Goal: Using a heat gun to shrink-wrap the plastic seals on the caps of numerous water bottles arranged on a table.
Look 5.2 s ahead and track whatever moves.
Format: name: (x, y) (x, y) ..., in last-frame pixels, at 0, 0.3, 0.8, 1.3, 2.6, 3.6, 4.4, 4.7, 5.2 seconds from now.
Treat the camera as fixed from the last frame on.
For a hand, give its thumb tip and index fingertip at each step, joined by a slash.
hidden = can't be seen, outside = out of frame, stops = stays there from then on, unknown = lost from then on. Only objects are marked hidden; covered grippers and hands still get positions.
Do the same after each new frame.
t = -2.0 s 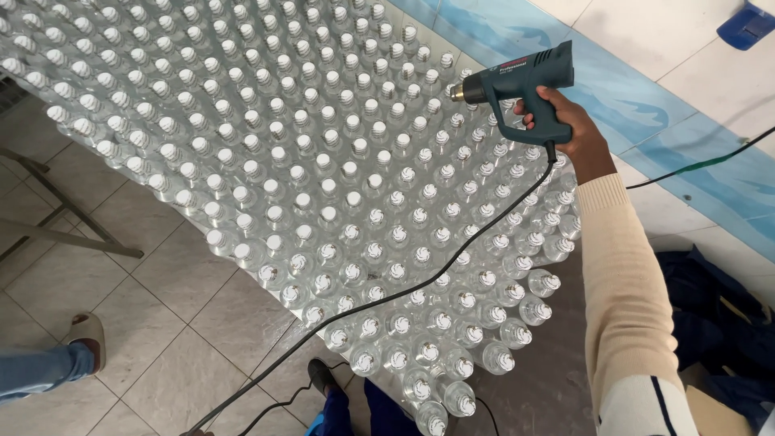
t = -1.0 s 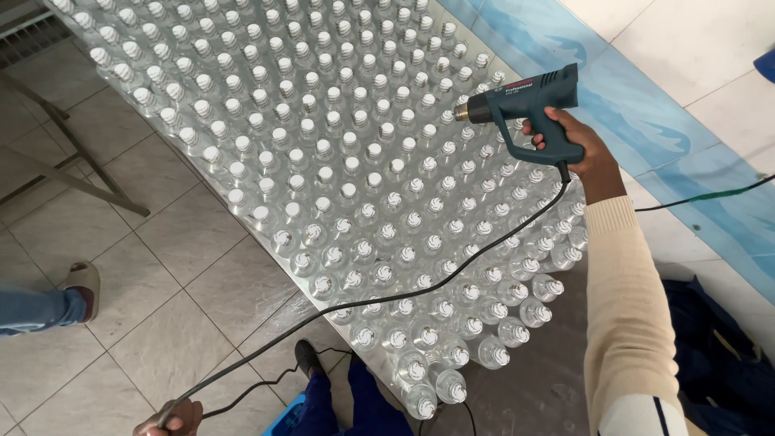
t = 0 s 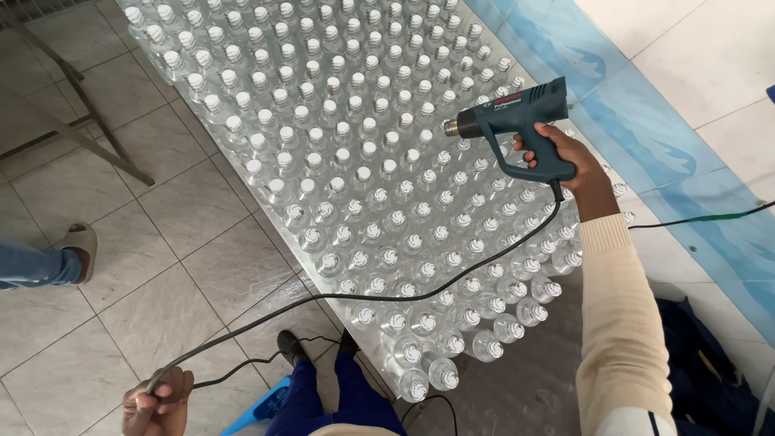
teal heat gun: (518, 120) (506, 125) (489, 138) (472, 153) (386, 180) (307, 187) (144, 228) (144, 229) (159, 207)
black power cord: (363, 298) (352, 301) (341, 309) (326, 319) (249, 331) (167, 335) (60, 253) (68, 247) (89, 235)
left hand: (145, 396)/(165, 390) (130, 404)/(154, 395) (124, 397)/(145, 391) (107, 402)/(134, 399) (51, 390)/(82, 384) outside outside outside outside
right hand: (535, 126)/(517, 138) (522, 131)/(505, 143) (508, 146)/(491, 156) (491, 165)/(475, 171) (401, 194)/(389, 202) (317, 205)/(313, 211) (159, 281)/(169, 227) (151, 281)/(174, 228) (152, 261)/(190, 215)

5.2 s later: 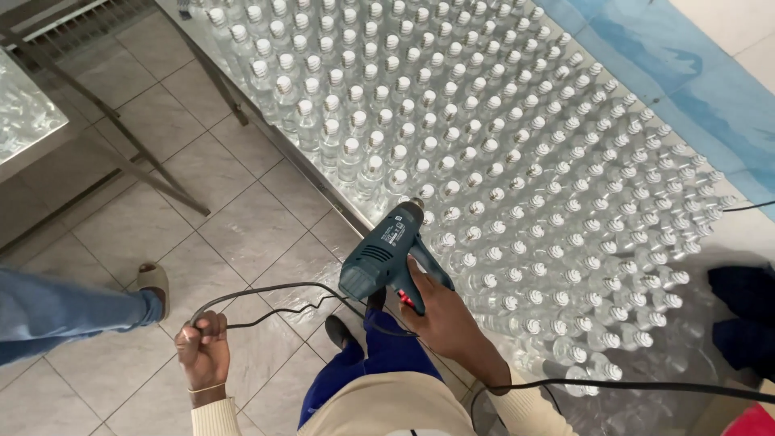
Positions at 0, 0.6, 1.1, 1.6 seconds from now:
teal heat gun: (385, 254) (420, 228) (459, 222) (493, 212)
black power cord: (291, 285) (332, 283) (362, 281) (382, 294)
left hand: (189, 329)/(205, 328) (189, 311)/(204, 311) (205, 295)/(221, 290) (199, 296)/(218, 293)
right hand: (400, 305)/(408, 257) (433, 277)/(443, 233) (480, 271)/(479, 228) (530, 254)/(513, 211)

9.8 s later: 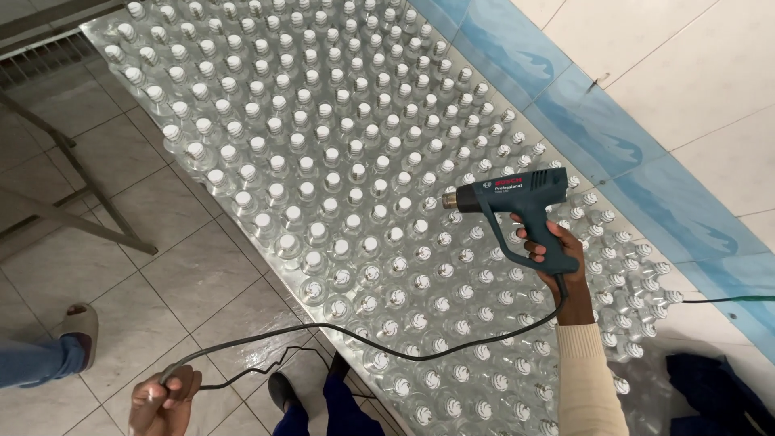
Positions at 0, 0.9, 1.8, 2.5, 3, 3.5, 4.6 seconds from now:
teal heat gun: (517, 200) (493, 233) (446, 251) (402, 259) (377, 270) (198, 366) (258, 285)
black power cord: (363, 340) (323, 371) (272, 400) (241, 415) (221, 425) (162, 401) (195, 384)
left hand: (159, 385)/(174, 392) (73, 417)/(97, 415) outside outside outside outside outside
right hand: (550, 223)/(515, 216) (526, 256)/(490, 249) (477, 277)/(444, 268) (432, 286)/(401, 276) (407, 301)/(378, 289) (222, 426)/(228, 366) (267, 329)/(287, 283)

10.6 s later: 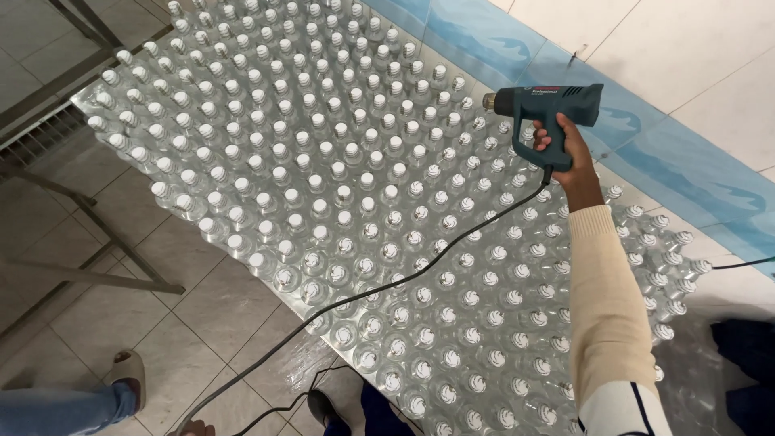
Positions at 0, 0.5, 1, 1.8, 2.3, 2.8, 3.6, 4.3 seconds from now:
teal heat gun: (546, 110) (538, 111) (529, 117) (501, 128) (488, 136) (472, 143) (453, 168) (429, 183)
black power cord: hidden hidden (388, 311) (375, 324) (370, 329) (358, 336) (339, 358) (319, 376)
right hand: (557, 115)/(535, 122) (550, 114)/(528, 126) (540, 119)/(517, 132) (515, 130)/(496, 145) (504, 139)/(484, 154) (490, 148)/(471, 164) (471, 173)/(455, 189) (446, 192)/(430, 207)

